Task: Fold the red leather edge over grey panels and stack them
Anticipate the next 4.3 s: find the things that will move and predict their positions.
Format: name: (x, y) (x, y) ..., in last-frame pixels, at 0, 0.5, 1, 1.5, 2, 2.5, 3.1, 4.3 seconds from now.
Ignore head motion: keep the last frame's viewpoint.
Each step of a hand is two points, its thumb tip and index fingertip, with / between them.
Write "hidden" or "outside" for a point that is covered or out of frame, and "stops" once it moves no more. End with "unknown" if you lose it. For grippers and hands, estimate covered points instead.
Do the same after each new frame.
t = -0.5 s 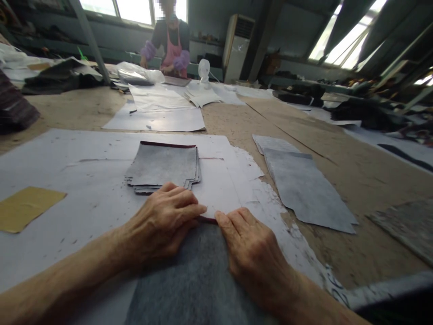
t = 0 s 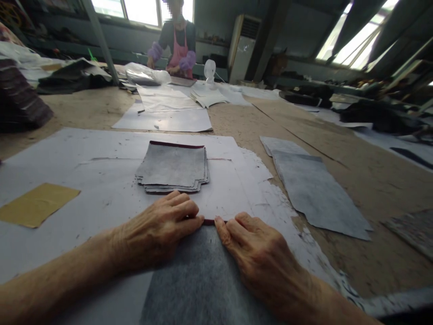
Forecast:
grey panel with red leather backing: (206, 280) (194, 271) (190, 270) (181, 259) (179, 259) (188, 270) (190, 247) (192, 213)
left hand: (186, 223)/(206, 225) (175, 219)/(196, 222) (164, 222)/(184, 221) (141, 220)/(164, 224) (141, 231)/(154, 239) (140, 232)/(157, 238) (175, 215)/(179, 220) (171, 202)/(174, 197)
right hand: (233, 237)/(217, 226) (213, 233)/(200, 224) (209, 234)/(188, 218) (194, 228)/(176, 219) (193, 226)/(167, 214) (197, 212)/(188, 208) (198, 211)/(194, 220) (206, 199)/(206, 205)

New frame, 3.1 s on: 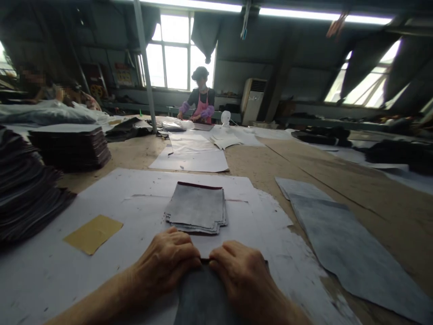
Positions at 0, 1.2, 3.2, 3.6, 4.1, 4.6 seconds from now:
grey panel with red leather backing: (211, 296) (211, 258) hidden hidden (215, 208) (215, 208)
grey panel with red leather backing: (355, 253) (355, 253) (355, 253) (355, 253) (355, 253) (349, 237)
left hand: (197, 258)/(200, 265) (196, 244)/(197, 239) unknown
right hand: (218, 257)/(214, 266) (226, 245)/(225, 251) unknown

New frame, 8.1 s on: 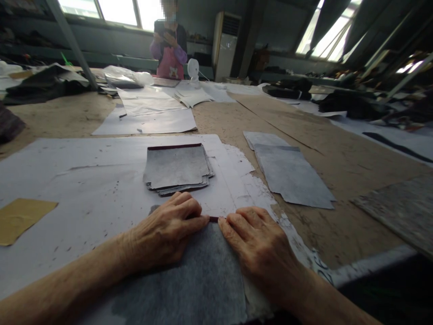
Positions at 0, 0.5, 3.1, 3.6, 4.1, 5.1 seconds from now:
grey panel with red leather backing: (189, 269) (187, 272) (227, 223) (167, 265) (161, 263) (153, 242)
right hand: (231, 233)/(218, 224) (245, 216)/(229, 211) (231, 223)/(231, 225) (210, 231)/(189, 218) (199, 227)/(185, 221) (182, 221)/(168, 213)

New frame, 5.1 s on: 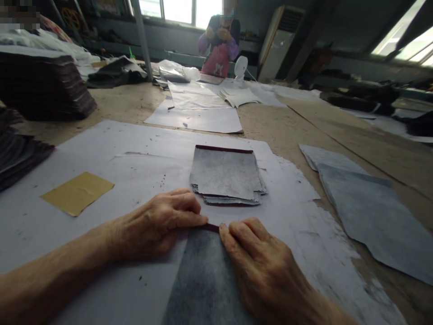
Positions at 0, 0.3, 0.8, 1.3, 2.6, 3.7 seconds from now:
grey panel with red leather backing: (216, 282) (217, 285) (214, 284) (216, 288) (220, 288) (220, 260)
left hand: (189, 220)/(214, 228) (178, 219)/(206, 228) (173, 236)/(186, 246) (170, 236)/(182, 247) (176, 236)/(183, 248) (212, 223)/(206, 234)
right hand: (238, 250)/(218, 231) (233, 249)/(209, 223) (234, 247)/(199, 221) (233, 247)/(202, 212) (237, 239)/(206, 225) (238, 230)/(241, 244)

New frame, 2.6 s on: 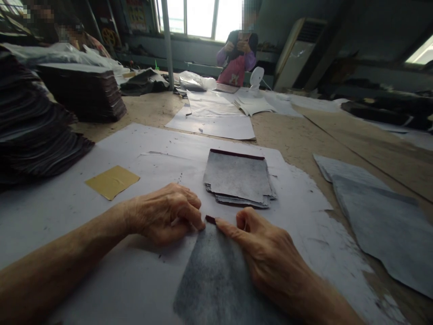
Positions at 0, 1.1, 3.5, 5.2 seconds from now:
grey panel with red leather backing: (227, 275) (228, 251) (237, 174) (237, 174)
grey panel with red leather backing: (388, 229) (388, 229) (388, 229) outside
left hand: (191, 225)/(196, 236) (223, 216)/(217, 226) (249, 214)/(258, 193) (397, 254)/(390, 239)
right hand: (245, 236)/(216, 220) (246, 227)/(248, 240) (313, 219)/(313, 217) unknown

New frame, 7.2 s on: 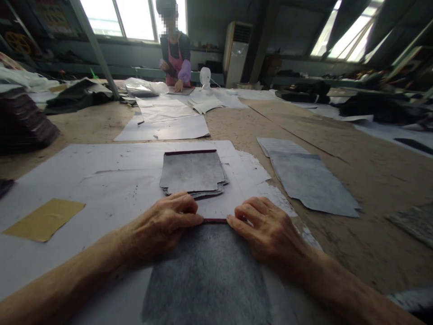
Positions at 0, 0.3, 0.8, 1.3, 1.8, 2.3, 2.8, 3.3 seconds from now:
grey panel with red leather backing: (206, 271) (206, 269) (206, 270) (215, 276) (227, 270) (237, 270) (238, 264) (238, 263)
left hand: (189, 217)/(207, 226) (184, 221)/(205, 227) (186, 226)/(204, 228) (208, 227)/(222, 225) (212, 233)/(218, 237) (239, 227)/(253, 226) (237, 228)/(255, 232) (233, 232)/(258, 231)
right hand: (241, 222)/(228, 221) (242, 227)/(228, 224) (240, 228)/(227, 225) (240, 231)/(228, 226) (277, 241)/(258, 231) (271, 250)/(251, 233) (272, 251)/(249, 234) (274, 249)/(255, 237)

